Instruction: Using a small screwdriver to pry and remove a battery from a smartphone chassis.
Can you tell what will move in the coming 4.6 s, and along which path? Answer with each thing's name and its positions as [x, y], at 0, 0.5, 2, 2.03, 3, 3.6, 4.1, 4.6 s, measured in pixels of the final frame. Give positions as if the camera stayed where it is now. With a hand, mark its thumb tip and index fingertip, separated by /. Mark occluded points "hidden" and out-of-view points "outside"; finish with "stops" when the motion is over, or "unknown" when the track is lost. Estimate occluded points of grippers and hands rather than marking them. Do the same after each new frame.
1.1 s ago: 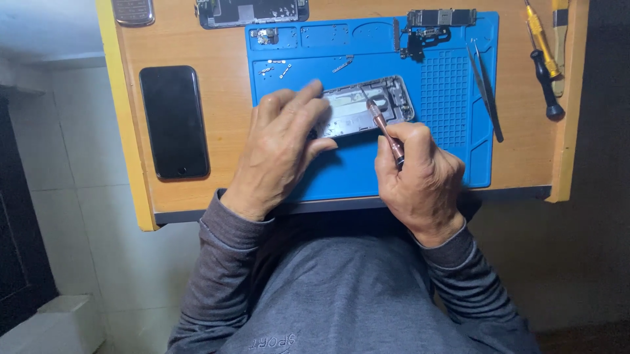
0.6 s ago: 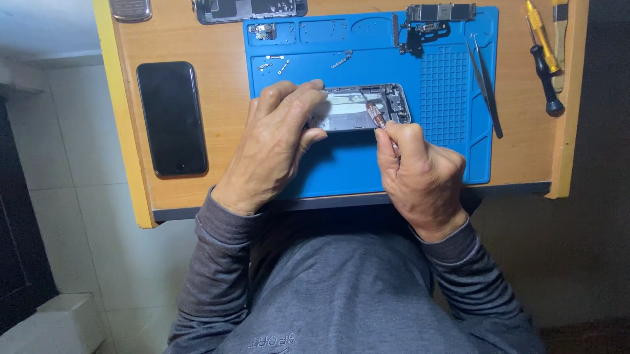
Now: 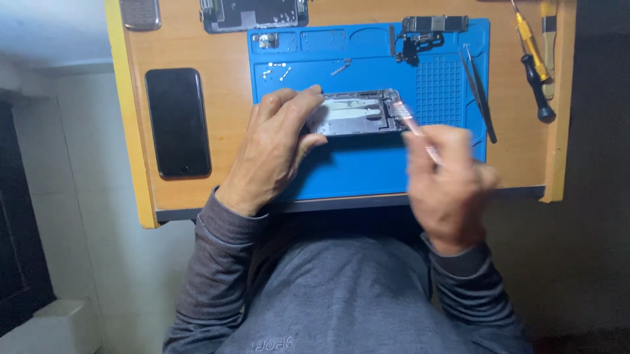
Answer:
open silver smartphone chassis: [354, 112] [355, 113] [361, 114] [361, 114] [370, 116] stops
small rose-gold screwdriver: [413, 128] [459, 119] [451, 113] [452, 113] [463, 112] stops
left hand: [322, 144]/[320, 97] [332, 142]/[322, 101] [315, 148]/[318, 137] [316, 148]/[319, 138] [329, 150]/[333, 138] [336, 171]/[319, 174] stops
right hand: [410, 138]/[425, 133] [455, 132]/[445, 120] [437, 135]/[429, 124] [438, 134]/[431, 123] [449, 131]/[451, 109] [448, 134]/[444, 120] [442, 136]/[439, 122] [455, 135]/[454, 126]

